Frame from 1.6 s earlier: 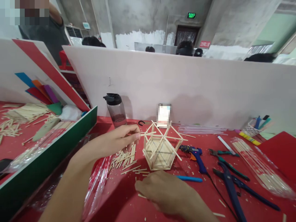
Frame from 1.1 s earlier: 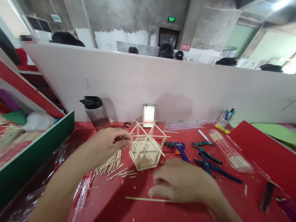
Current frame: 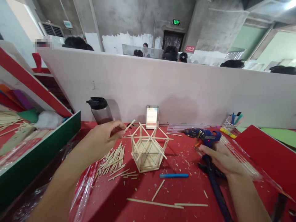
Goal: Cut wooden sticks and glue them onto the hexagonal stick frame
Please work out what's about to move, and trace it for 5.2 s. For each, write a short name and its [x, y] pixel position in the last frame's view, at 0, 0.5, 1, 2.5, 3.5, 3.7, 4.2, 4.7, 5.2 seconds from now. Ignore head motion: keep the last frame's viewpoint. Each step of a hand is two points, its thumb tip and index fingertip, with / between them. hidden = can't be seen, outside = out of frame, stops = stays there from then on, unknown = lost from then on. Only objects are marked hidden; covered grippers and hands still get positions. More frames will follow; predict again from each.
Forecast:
blue hot glue gun: [203, 136] [170, 153] [168, 152] [192, 147] [189, 147] [191, 147] [189, 148] [193, 144] [190, 149]
short wooden stick: [129, 125] [136, 132] [137, 153] [142, 140] [142, 139] [147, 143] [154, 153] stops
left hand: [125, 131]/[124, 133] [134, 142]/[131, 145] [135, 145]/[133, 147] [135, 145]/[132, 147] [135, 142]/[134, 147] [141, 144]/[140, 149] [145, 148]/[146, 155] stops
right hand: [200, 145]/[202, 149] [165, 156]/[167, 156] [163, 155]/[167, 157] [184, 148]/[193, 155] [183, 148]/[191, 155] [183, 148]/[193, 157] [183, 149]/[190, 159] [187, 148]/[195, 157] [193, 158]/[198, 161]

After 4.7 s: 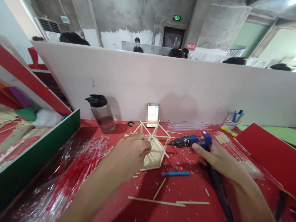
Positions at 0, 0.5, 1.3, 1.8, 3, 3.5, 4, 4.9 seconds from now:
blue hot glue gun: [196, 142] [192, 147] [188, 150] stops
short wooden stick: [155, 151] [156, 151] [157, 151] [151, 151] [143, 152] stops
left hand: [147, 147]/[147, 155] [147, 149]/[147, 155] [144, 151]/[147, 155] [143, 148]/[145, 152] [140, 143]/[135, 150] stops
right hand: [190, 146]/[197, 155] [194, 157]/[200, 159] [169, 148]/[167, 147] [156, 150]/[155, 152] [151, 153]/[149, 156] [151, 153]/[148, 154] [156, 151]/[154, 152] [156, 153]/[152, 154]

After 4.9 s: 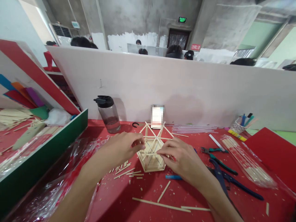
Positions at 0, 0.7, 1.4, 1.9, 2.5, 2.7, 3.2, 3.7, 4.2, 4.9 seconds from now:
hexagonal wooden stick frame: [153, 150] [155, 151] [162, 151] [160, 149] [160, 150] [160, 150] [159, 149] [154, 150] [156, 149] [161, 145]
short wooden stick: [150, 154] [151, 154] hidden hidden hidden hidden [154, 153] [149, 144] [151, 152] hidden
left hand: [144, 145]/[141, 150] [142, 139]/[143, 142] [160, 155]/[158, 159] [161, 157]/[158, 159] [158, 155]/[157, 158] [158, 155]/[158, 158] [157, 154]/[157, 155] [146, 140]/[147, 141] [153, 153]/[154, 154] [162, 147]/[159, 147]
right hand: [161, 156]/[157, 156] [189, 148]/[185, 151] [186, 162]/[187, 161] [160, 165]/[161, 167] [161, 166]/[161, 169] [160, 165]/[161, 168] [160, 165]/[161, 168] [153, 166]/[153, 168] [154, 165]/[152, 166] [180, 153]/[179, 151]

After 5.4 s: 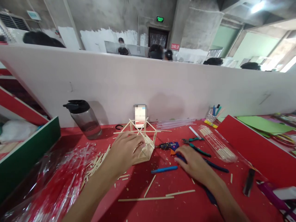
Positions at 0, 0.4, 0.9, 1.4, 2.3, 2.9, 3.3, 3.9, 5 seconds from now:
hexagonal wooden stick frame: [144, 144] [143, 145] [143, 145] [141, 145] [139, 146] [140, 146] [138, 147] [137, 148] [140, 144]
long dark blue cutters: [206, 169] [200, 171] [205, 157] [165, 173] [147, 177] [148, 175] [147, 171] [185, 159] [185, 155]
short wooden stick: hidden hidden hidden [147, 141] [144, 140] [145, 140] [142, 141] [140, 139] [143, 140]
left hand: [144, 144]/[144, 145] [143, 143]/[143, 145] [142, 143]/[143, 146] [142, 142]/[143, 144] [140, 141]/[143, 141] [139, 142]/[144, 142] [139, 142]/[142, 143] [140, 139]/[140, 142] [137, 142]/[139, 142]
right hand: [176, 157]/[175, 154] [195, 168]/[197, 153] [204, 156]/[202, 152] [170, 150]/[168, 160] [158, 153]/[157, 152] [159, 154]/[156, 156] [159, 152]/[155, 151] [188, 151]/[184, 146] [149, 144]/[147, 140]

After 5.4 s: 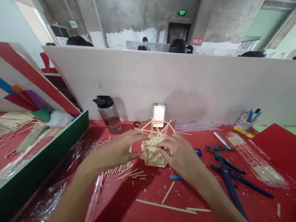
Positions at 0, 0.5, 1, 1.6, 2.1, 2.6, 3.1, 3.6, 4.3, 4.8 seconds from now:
hexagonal wooden stick frame: [155, 146] [155, 146] [158, 146] [162, 147] stops
blue hot glue gun: [198, 152] [198, 152] [198, 152] [196, 153] [200, 146] [213, 141] [207, 149] [200, 150] [201, 151] [212, 157]
short wooden stick: [163, 144] [160, 146] [156, 148] hidden hidden hidden [165, 150] [164, 151] [163, 152] hidden
left hand: [143, 153]/[151, 139] [141, 151]/[150, 143] [146, 152]/[152, 141] [161, 149]/[161, 151] [159, 148]/[160, 151] stops
right hand: [159, 148]/[155, 149] [159, 149]/[155, 152] [174, 148]/[169, 142] [194, 156]/[202, 160] [201, 148]/[203, 156] [216, 150]/[208, 146] [199, 154]/[196, 155] [194, 154]/[195, 161] [195, 154]/[198, 160] [208, 173]/[207, 163]

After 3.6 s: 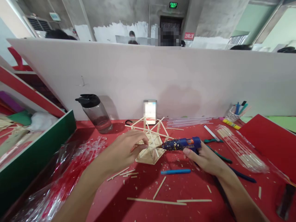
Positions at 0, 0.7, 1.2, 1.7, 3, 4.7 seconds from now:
blue hot glue gun: [185, 145] [186, 145] [198, 150] [202, 150] [215, 155] [196, 134]
left hand: [146, 144]/[148, 146] [146, 145]/[149, 147] [147, 145]/[149, 148] [130, 139]/[136, 138] [199, 169]/[193, 155] [112, 193]/[121, 187]
right hand: [182, 148]/[184, 155] [183, 149]/[187, 154] [195, 166]/[196, 156] [204, 156]/[206, 155] [214, 167]/[211, 167] [195, 141]/[196, 143]

